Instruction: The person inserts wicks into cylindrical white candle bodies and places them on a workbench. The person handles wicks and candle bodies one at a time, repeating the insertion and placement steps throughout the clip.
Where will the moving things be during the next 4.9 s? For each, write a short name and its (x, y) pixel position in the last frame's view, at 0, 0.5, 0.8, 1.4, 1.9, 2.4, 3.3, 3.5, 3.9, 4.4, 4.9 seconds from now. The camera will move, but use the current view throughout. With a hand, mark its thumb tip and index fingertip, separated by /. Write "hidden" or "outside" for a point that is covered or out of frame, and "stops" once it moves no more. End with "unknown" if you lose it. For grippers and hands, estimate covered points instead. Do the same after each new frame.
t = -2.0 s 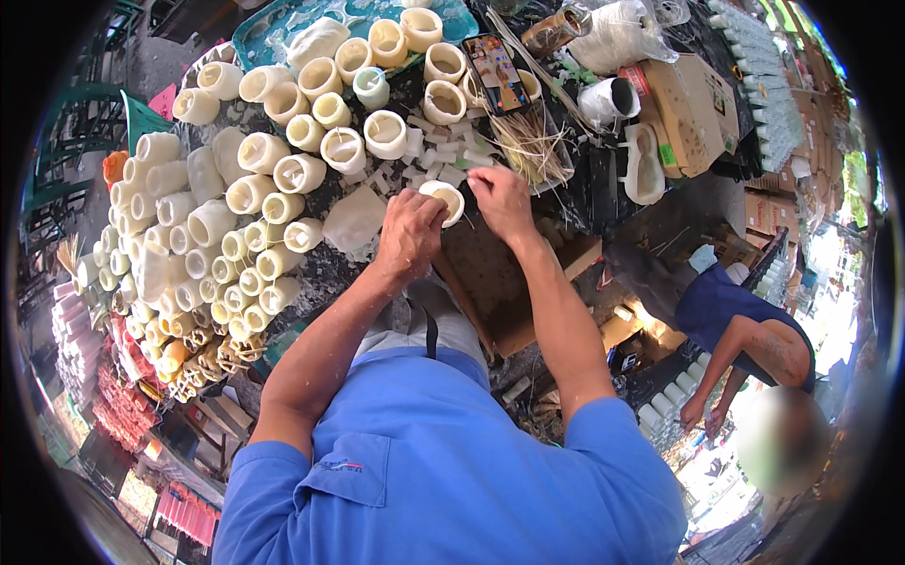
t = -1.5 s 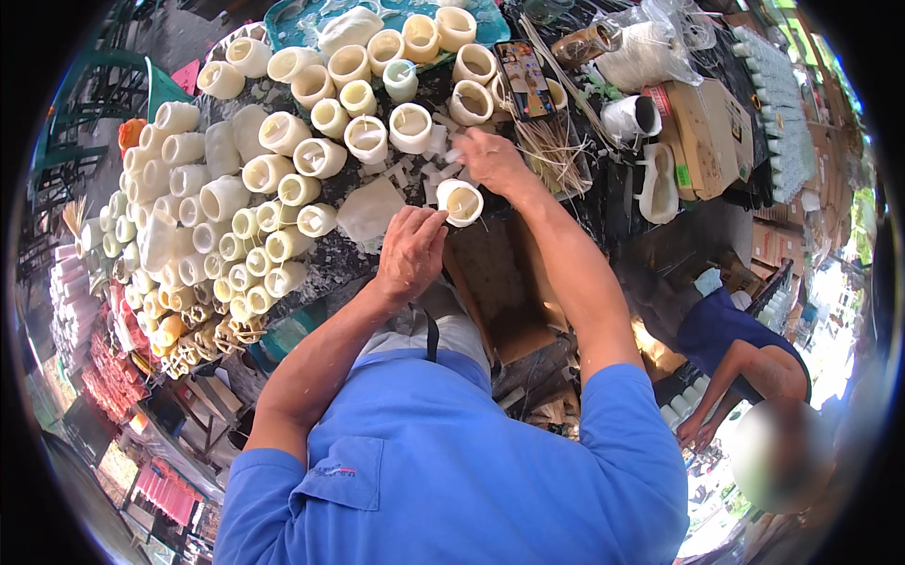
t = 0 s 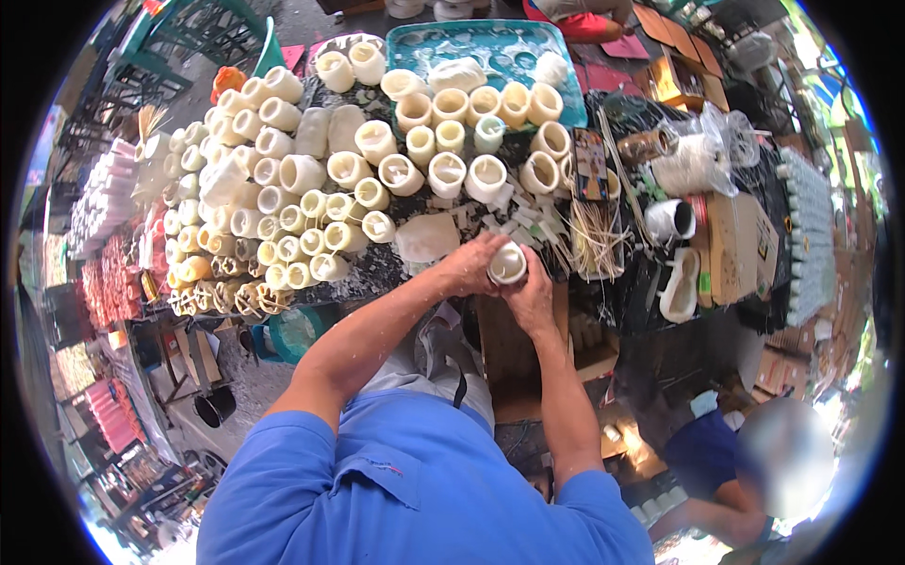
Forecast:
white cylindrical candle body: (506, 263) (411, 159) (284, 38) (317, 79) (308, 77) stops
flattened white candle body: (345, 129) (345, 129) (345, 129) (345, 129) (345, 129) (351, 140) (546, 183) (530, 252) (451, 280) (449, 287) (463, 298)
left hand: (496, 295)/(508, 237) (417, 212)/(412, 136) (291, 67)/(301, 38) (308, 98)/(323, 70) (311, 67)/(325, 60) (328, 73)/(338, 78) (293, 141)/(305, 95) (418, 288)/(432, 256) (460, 303)/(456, 272) (455, 304)/(459, 269) (477, 323)/(477, 285)
right hand: (499, 279)/(522, 245) (409, 200)/(425, 136) (283, 68)/(301, 36) (325, 93)/(332, 65) (330, 82)/(330, 57) (348, 151)/(368, 121) (548, 202)/(587, 192) (545, 265)/(543, 256) (476, 297)/(453, 296) (508, 277)/(502, 282) (505, 313)/(506, 324)

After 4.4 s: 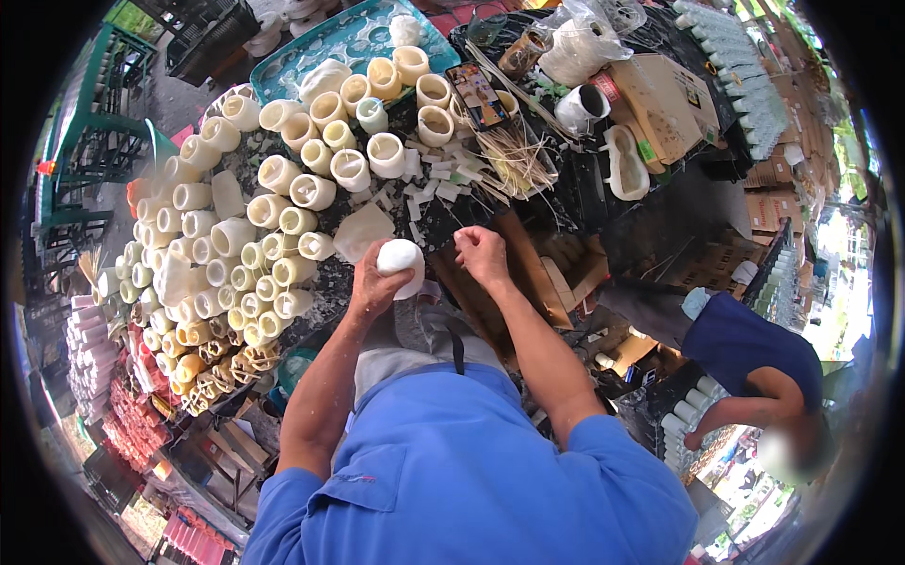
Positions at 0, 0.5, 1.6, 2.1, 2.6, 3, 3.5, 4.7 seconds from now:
flattened white candle body: (400, 267) (412, 271) (417, 266) (420, 264) (420, 286) (439, 291) (427, 267) (437, 263)
long thin wick: hidden (458, 233) (491, 222) (501, 227) (439, 251) (449, 258) (517, 269) (510, 246)
left hand: (414, 280)/(404, 248) (437, 287)/(421, 253) (441, 279)/(423, 245) (442, 277)/(423, 244) (442, 311)/(440, 269) (457, 316)/(455, 272) (442, 282)/(432, 257) (449, 283)/(440, 238)
right hand: (454, 232)/(452, 240) (469, 266)/(476, 275) (430, 259)/(432, 258) (443, 256)/(440, 254) (471, 273)/(463, 264) (464, 250)/(448, 228) (471, 274)/(464, 263) (464, 267)/(460, 263)

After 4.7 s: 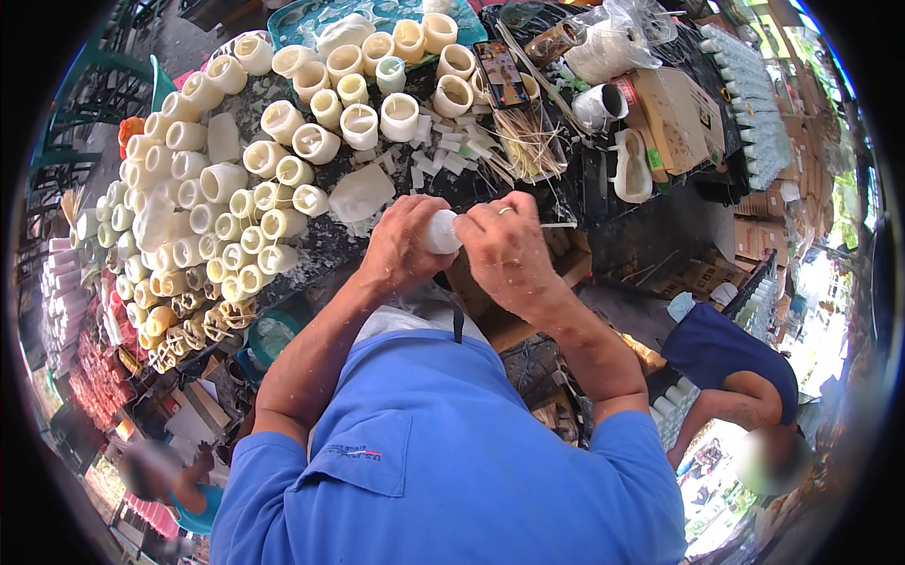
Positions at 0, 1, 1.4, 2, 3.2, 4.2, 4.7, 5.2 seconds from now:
flattened white candle body: (441, 232) (448, 229) (457, 226) (452, 246) (450, 205) (450, 189) stops
long thin wick: (520, 225) hidden hidden (471, 184) hidden hidden hidden (442, 186)
left hand: (449, 255)/(447, 207) (458, 249)/(464, 204) (464, 251)/(468, 206) (476, 221)/(465, 187) (435, 207)/(437, 192) (434, 182)/(436, 175) (432, 188)/(432, 175) (436, 193)/(431, 183)
right hand: (470, 239)/(467, 234) (470, 227)/(469, 220) (478, 224)/(474, 223) (510, 214)/(510, 186) (447, 219)/(452, 189) (478, 159)/(476, 152) (467, 198)/(466, 182) (420, 141)/(426, 120)

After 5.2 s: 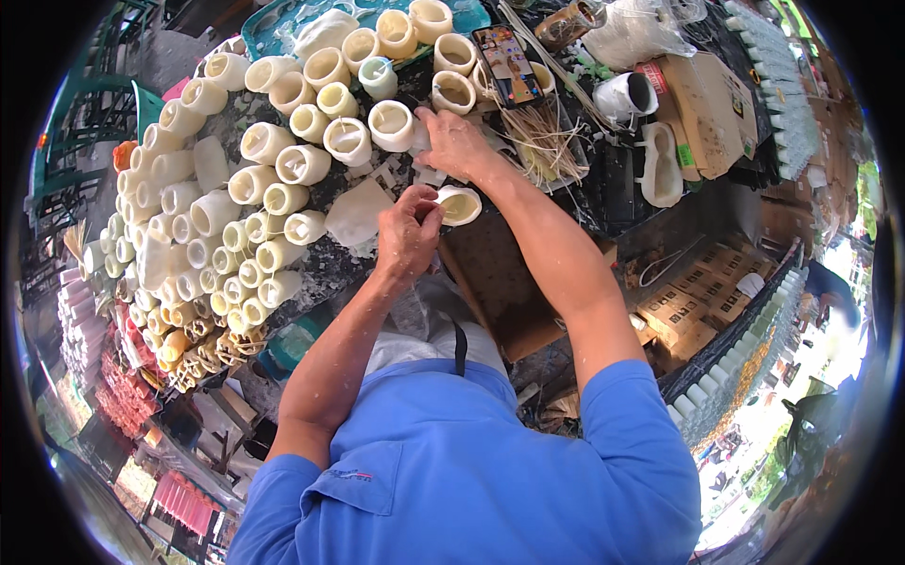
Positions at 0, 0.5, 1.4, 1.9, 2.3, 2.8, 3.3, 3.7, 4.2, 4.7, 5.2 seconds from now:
small white wax block: (421, 137) (492, 176) (452, 190) hidden hidden hidden hidden hidden hidden hidden hidden
small white wax block: hidden hidden hidden hidden hidden (472, 166) (456, 191) hidden hidden hidden hidden
small white wax block: hidden hidden hidden hidden hidden hidden hidden hidden (449, 150) (451, 190) hidden
right hand: (422, 146)/(427, 122) (482, 187)/(472, 163) (482, 211)/(469, 195) (470, 168)/(469, 151) (453, 150)/(455, 144) (475, 170)/(474, 167) (462, 216)/(472, 200) (419, 159)/(432, 140) (443, 152)/(449, 143) (472, 178)/(471, 161) (443, 148)/(443, 144)

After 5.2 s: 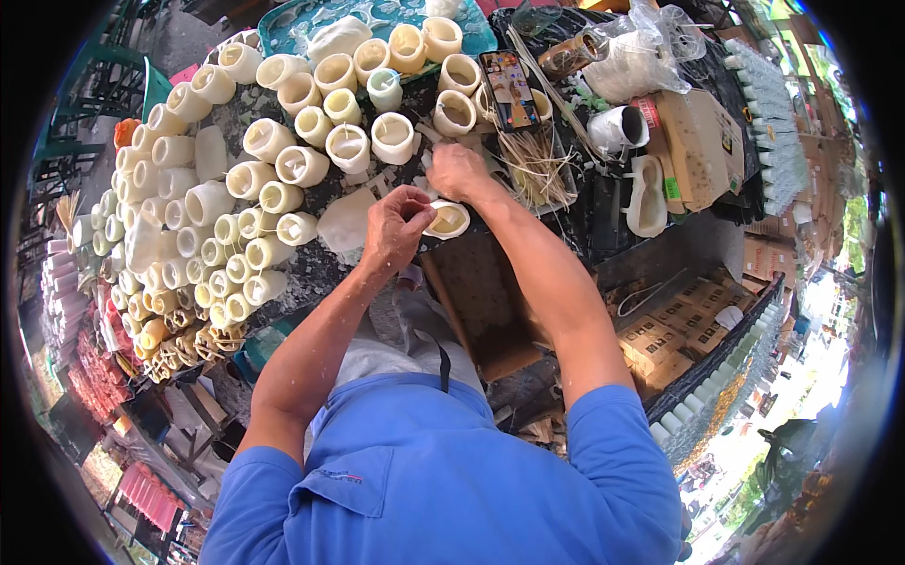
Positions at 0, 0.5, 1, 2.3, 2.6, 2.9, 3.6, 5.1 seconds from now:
left hand: (432, 213)/(426, 204) (433, 205)/(429, 194) (434, 209)/(429, 198) (442, 208)/(436, 197) (414, 214)/(413, 204) (392, 257)/(394, 247) (426, 222)/(424, 212) (435, 233)/(433, 210)
right hand: (438, 165)/(438, 161) (459, 230)/(454, 220) (444, 153)/(449, 152) (446, 226)/(452, 221) (443, 161)/(448, 155) (436, 148)/(440, 148) (458, 244)/(465, 250) (447, 240)/(454, 240)

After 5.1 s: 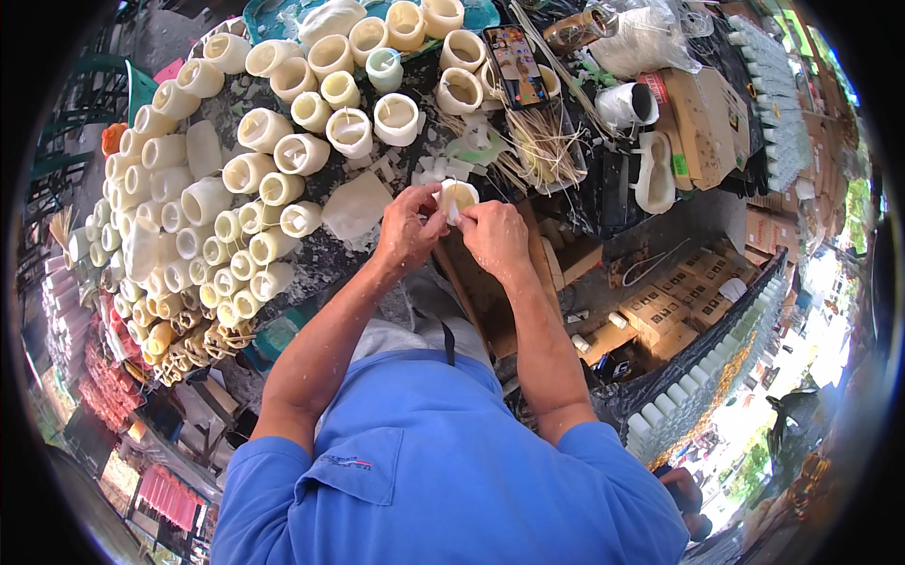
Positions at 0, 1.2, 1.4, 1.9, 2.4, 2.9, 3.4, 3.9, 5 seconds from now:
narrow white wax strip: (454, 215) hidden hidden hidden hidden hidden hidden hidden (493, 197)
left hand: (443, 214)/(440, 190) (459, 200)/(450, 183) (460, 223)/(442, 180) (454, 228)/(449, 174) (447, 229)/(446, 181) (441, 228)/(444, 182) (446, 228)/(446, 181) (451, 229)/(444, 180) (445, 219)/(444, 194)
right hand: (457, 221)/(463, 220) (467, 195)/(466, 186) (467, 198)/(468, 191) (463, 223)/(473, 185) (452, 232)/(462, 207) (451, 232)/(456, 211) (456, 225)/(463, 202) (453, 215)/(459, 211) (494, 204)/(501, 200)

